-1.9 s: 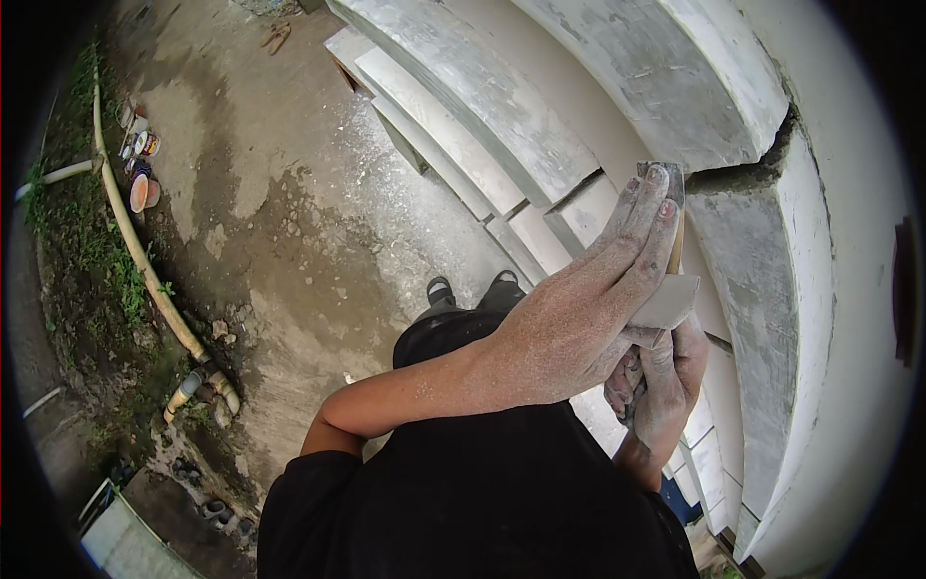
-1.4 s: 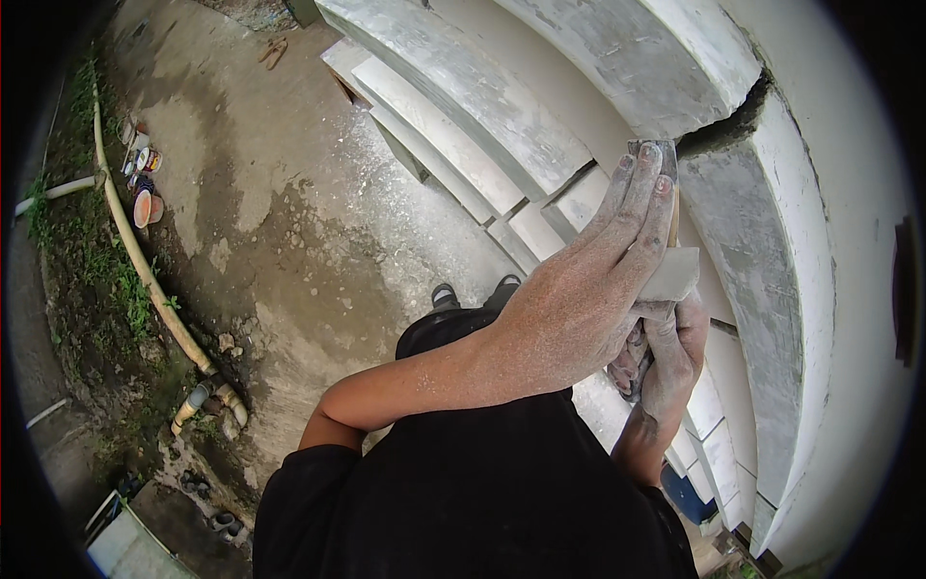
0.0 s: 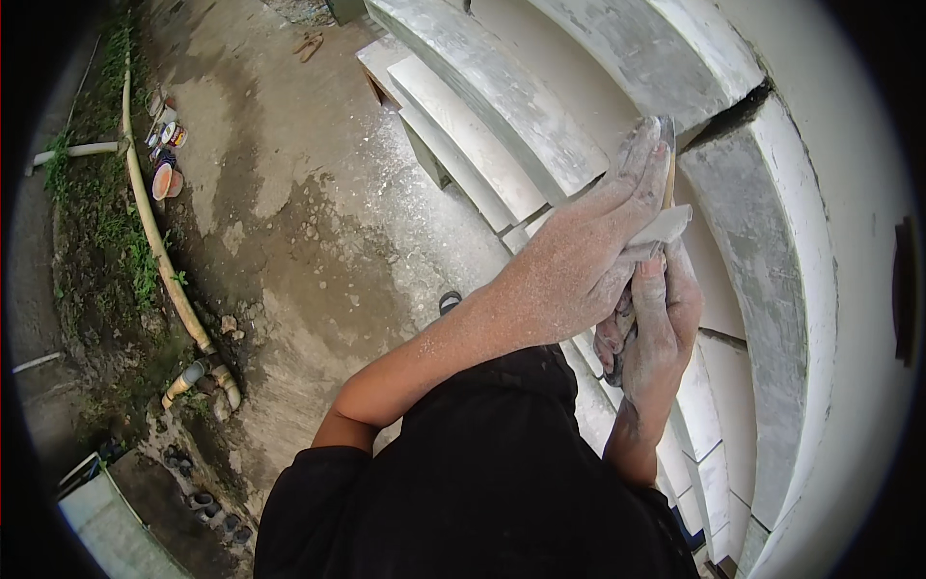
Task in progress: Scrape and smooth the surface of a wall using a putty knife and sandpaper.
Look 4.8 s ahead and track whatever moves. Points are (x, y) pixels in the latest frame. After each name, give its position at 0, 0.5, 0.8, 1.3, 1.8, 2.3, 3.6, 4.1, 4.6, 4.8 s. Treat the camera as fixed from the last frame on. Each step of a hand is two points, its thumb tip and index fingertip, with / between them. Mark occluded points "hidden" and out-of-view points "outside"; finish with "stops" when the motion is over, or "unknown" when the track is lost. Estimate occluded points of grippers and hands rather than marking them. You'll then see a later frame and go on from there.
putty knife: (668, 191) (663, 181) (664, 193) (657, 162) (653, 151) (652, 136) (621, 295) (629, 299) (640, 314) (638, 311)
folded gray sandpaper: (663, 227) (660, 217) (659, 228) (658, 195) (655, 185) (655, 168) (638, 2) (687, 147) (744, 131) (717, 162)
left hand: (643, 257)/(668, 165) (632, 236)/(666, 156) (640, 242)/(657, 161) (632, 231)/(644, 148) (634, 211)/(648, 125) (624, 194)/(641, 136) (712, 87)/outside (711, 161)/(677, 51) (716, 163)/(707, 67) (730, 189)/(713, 79)
right hand: (655, 249)/(620, 233) (656, 238)/(622, 244) (650, 241)/(617, 244) (650, 223)/(613, 230) (647, 210)/(611, 216) (641, 209)/(604, 218) (614, 310)/(602, 328) (622, 321)/(612, 315) (633, 329)/(632, 311) (629, 328)/(626, 311)

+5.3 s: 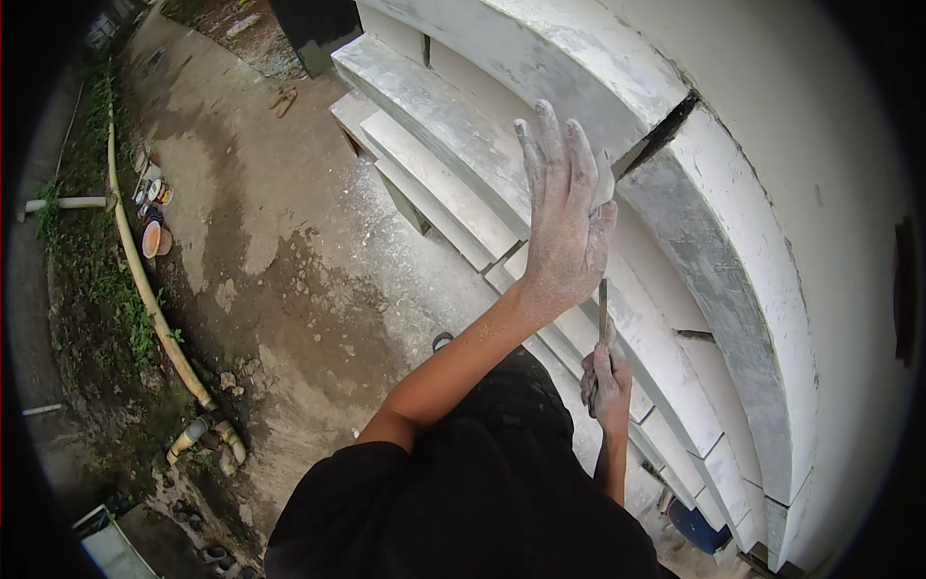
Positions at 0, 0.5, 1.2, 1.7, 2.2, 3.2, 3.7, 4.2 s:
putty knife: (603, 321) (594, 304) (589, 252) (576, 232) (615, 197) (607, 219) (610, 216) (619, 198)
folded gray sandpaper: (603, 181) (632, 138) (500, 199) (538, 212) (565, 231) (565, 248) (568, 244) (576, 238)
left hand: (618, 203)/(573, 119) (634, 166)/(584, 58) (527, 197)/(517, 155) (554, 225)/(583, 173) (558, 241)/(599, 202) (548, 257)/(600, 218) (545, 251)/(595, 218) (560, 251)/(598, 214)
right hand: (600, 347)/(589, 366) (588, 338)/(599, 303) (563, 302)/(609, 242) (519, 260)/(590, 232) (540, 237)/(609, 219) (547, 246)/(611, 231) (544, 247)/(607, 231) (544, 239)/(616, 222)

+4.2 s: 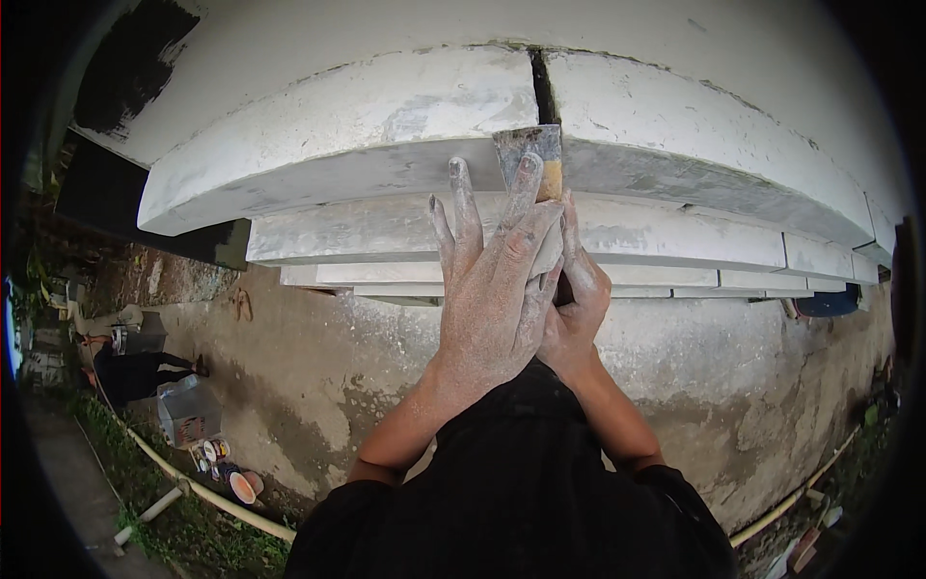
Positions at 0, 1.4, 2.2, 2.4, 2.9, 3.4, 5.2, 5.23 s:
putty knife: (548, 185) (554, 243) (514, 231) (554, 242) (534, 237) (515, 242) (487, 228) (504, 231)
folded gray sandpaper: (548, 250) (524, 299) (510, 289) (531, 298) (519, 297) (505, 302) (493, 291) (499, 292)
left hand: (546, 271)/(547, 217) (516, 311)/(520, 262) (519, 303)/(517, 259) (529, 315)/(532, 270) (521, 314)/(522, 271) (505, 318)/(499, 273) (492, 306)/(484, 269) (498, 310)/(495, 271)
right hand: (527, 268)/(563, 201) (581, 299)/(552, 226) (565, 283)/(527, 224) (585, 293)/(550, 229) (577, 293)/(543, 227) (552, 300)/(510, 232) (527, 285)/(479, 218) (538, 285)/(493, 216)

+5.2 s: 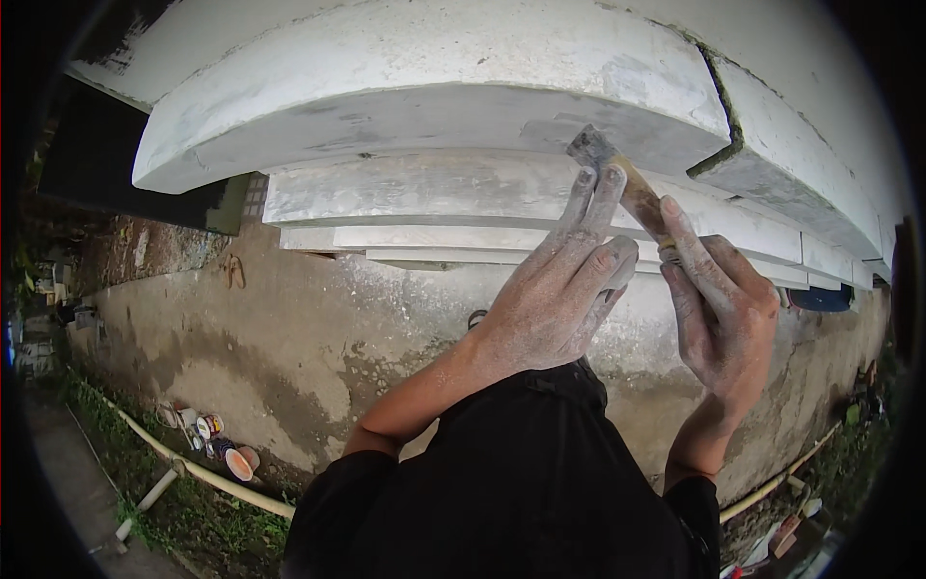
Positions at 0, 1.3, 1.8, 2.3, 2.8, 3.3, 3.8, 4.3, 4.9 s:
putty knife: (645, 210) (675, 191) (636, 190) (649, 186) (644, 223) (621, 225) (636, 231) (616, 209) (616, 223)
folded gray sandpaper: (622, 271) (639, 256) (611, 260) (628, 270) (588, 271) (610, 252) (622, 247) (605, 234) hidden
left hand: (614, 288)/(625, 249) (630, 270)/(644, 229) (607, 273)/(621, 227) (624, 288)/(636, 237) (603, 286)/(601, 221) (621, 263)/(574, 161) (646, 252)/(581, 158) (629, 239)/(564, 150) (620, 236)/(565, 151)
right hand: (672, 270)/(664, 199) (704, 262)/(701, 187) (672, 270)/(665, 190) (671, 263)/(668, 175) (658, 296)/(670, 196) (644, 271)/(618, 214) (656, 264)/(629, 214) (640, 250)/(610, 203) (634, 261)/(608, 206)

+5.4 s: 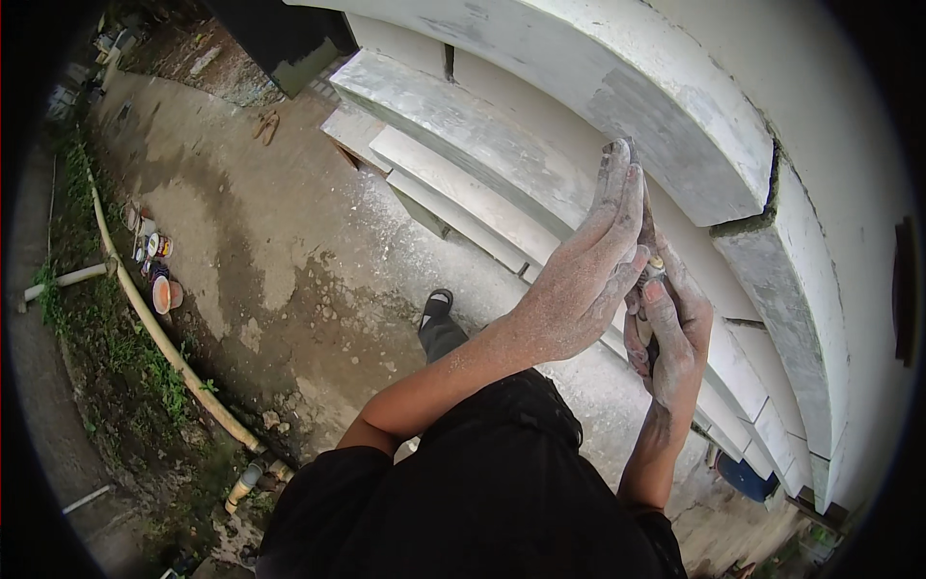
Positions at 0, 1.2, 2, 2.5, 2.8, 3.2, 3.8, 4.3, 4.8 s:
putty knife: (648, 243) (653, 194) (685, 219) (647, 144) (649, 163) (634, 176) (618, 180) (662, 248) (644, 216)
left hand: (646, 250)/(633, 158) (641, 220)/(633, 109) (674, 225)/(662, 117) (635, 159)/(607, 58) unknown
right hand: (648, 275)/(642, 226) (654, 251)/(644, 203) (684, 263)/(675, 206) (660, 206)/(651, 158) (655, 218)/(651, 175) (640, 229)/(639, 186) (624, 234)/(628, 192) (661, 292)/(660, 244) (647, 266)/(638, 218)

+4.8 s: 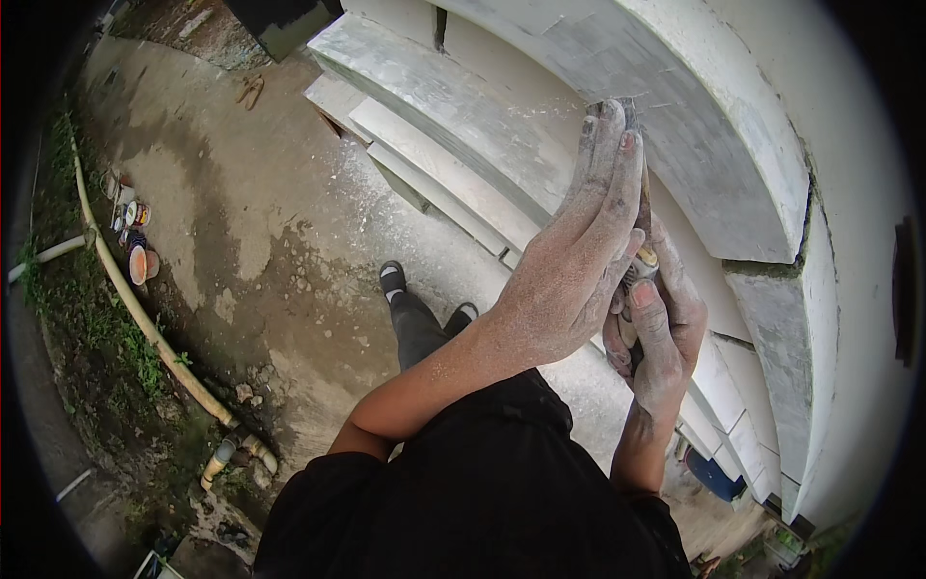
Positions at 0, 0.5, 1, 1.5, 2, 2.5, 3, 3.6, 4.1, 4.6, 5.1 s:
putty knife: (644, 232) (626, 191) (623, 207) (609, 194) (584, 153) (563, 145) (550, 135) (546, 134) (524, 103) (503, 104) (441, 53)
left hand: (631, 243)/(631, 139) (610, 203)/(595, 91) (605, 221)/(592, 105) (592, 207)/(582, 92) (572, 170)/(543, 55) (556, 161)/(527, 49) (524, 130)/(501, 34) (532, 135)/(501, 38) (512, 109)/(490, 22) (482, 92)/(458, 6) (425, 51)/outside
right hand: (641, 291)/(634, 228) (623, 248)/(621, 193) (611, 254)/(618, 200) (595, 248)/(609, 191) (582, 207)/(588, 160) (560, 198)/(572, 149) (531, 174)/(551, 126) (536, 181)/(554, 137) (514, 154)/(532, 118) (488, 134)/(512, 101) (444, 97)/(466, 61)

